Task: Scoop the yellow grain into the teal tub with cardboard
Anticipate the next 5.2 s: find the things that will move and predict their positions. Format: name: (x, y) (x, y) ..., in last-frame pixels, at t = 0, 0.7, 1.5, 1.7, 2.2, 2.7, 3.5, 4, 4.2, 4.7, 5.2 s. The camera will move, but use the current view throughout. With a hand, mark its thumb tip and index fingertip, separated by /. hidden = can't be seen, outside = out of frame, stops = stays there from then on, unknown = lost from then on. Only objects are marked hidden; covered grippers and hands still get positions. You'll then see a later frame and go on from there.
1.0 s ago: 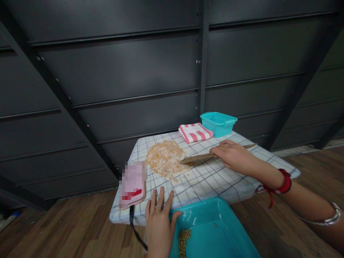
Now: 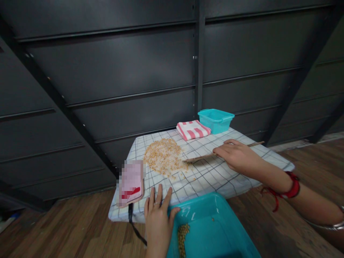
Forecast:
brown cardboard piece: (213, 156) (216, 160) (217, 163) (216, 161) (217, 166) (220, 168) (222, 171) (222, 171) (223, 173) (221, 173) (221, 175)
right hand: (225, 152)/(217, 157) (229, 156)/(220, 161) (232, 160)/(222, 165) (231, 158)/(222, 164) (233, 163)/(223, 170) (236, 165)/(227, 174) (238, 168)/(229, 178) (237, 168)/(229, 178) (241, 170)/(231, 181) (240, 171)/(229, 180) (237, 171)/(230, 183)

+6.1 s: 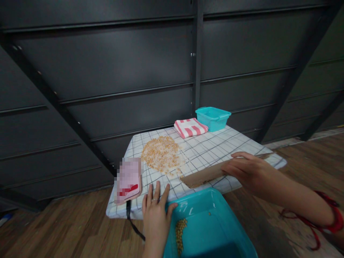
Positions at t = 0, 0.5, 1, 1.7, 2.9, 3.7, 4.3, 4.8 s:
brown cardboard piece: (219, 171) (222, 173) (225, 170) (235, 173) (239, 181) (233, 177) (234, 184) (239, 179)
right hand: (236, 167)/(228, 178) (239, 169)/(231, 180) (245, 166)/(231, 175) (255, 170)/(243, 178) (267, 180)/(250, 188) (250, 175)/(242, 184) (259, 185)/(241, 186) (262, 181)/(249, 186)

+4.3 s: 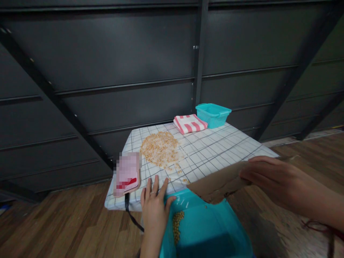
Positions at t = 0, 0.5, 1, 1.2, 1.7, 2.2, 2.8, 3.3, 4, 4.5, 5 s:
brown cardboard piece: (233, 178) (239, 173) (229, 166) (228, 163) (225, 165) (224, 164) (225, 172) (230, 180) (200, 165) (203, 171) (215, 178)
right hand: (259, 179)/(240, 180) (262, 175)/(248, 180) (246, 162)/(239, 173) (248, 160)/(235, 169) (241, 161)/(233, 171) (242, 162)/(232, 170) (242, 168)/(237, 178) (252, 175)/(238, 182) (212, 161)/(207, 169) (212, 166)/(216, 178) (227, 171)/(227, 182)

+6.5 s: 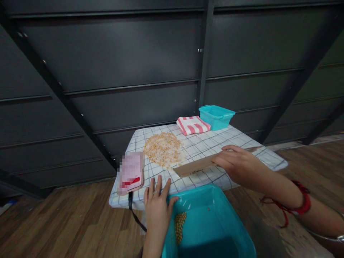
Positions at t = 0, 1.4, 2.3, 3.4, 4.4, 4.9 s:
brown cardboard piece: (209, 163) (211, 161) (209, 163) (212, 166) (212, 168) (214, 169)
right hand: (224, 161)/(217, 168) (225, 159)/(219, 166) (224, 161)/(217, 168) (226, 162)/(218, 171) (228, 164)/(220, 173) (230, 165)/(223, 176)

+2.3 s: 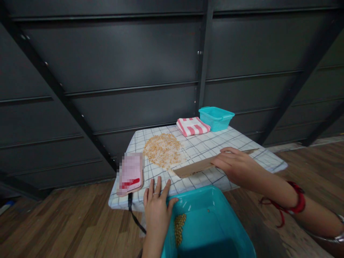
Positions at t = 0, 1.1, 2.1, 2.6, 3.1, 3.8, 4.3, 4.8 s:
brown cardboard piece: (207, 164) (210, 167) (211, 168) (213, 170) (217, 175) (220, 174) (221, 172) (222, 170)
right hand: (223, 162)/(216, 169) (224, 163)/(217, 172) (226, 165)/(218, 174) (228, 166)/(222, 177) (232, 168)/(228, 180) (234, 170)/(232, 183) unknown

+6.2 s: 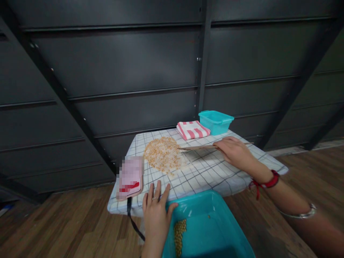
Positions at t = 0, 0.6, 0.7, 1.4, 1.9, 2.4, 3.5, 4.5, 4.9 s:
brown cardboard piece: (212, 147) (201, 142) (201, 141) (201, 142) (198, 145) (201, 146) (193, 139) (197, 149) (200, 145)
right hand: (221, 147)/(213, 149) (210, 145)/(201, 145) (210, 145)/(201, 145) (211, 145)/(202, 145) (208, 149)/(198, 149) (212, 147)/(202, 149) (197, 138)/(191, 140) (208, 147)/(199, 150) (209, 144)/(201, 146)

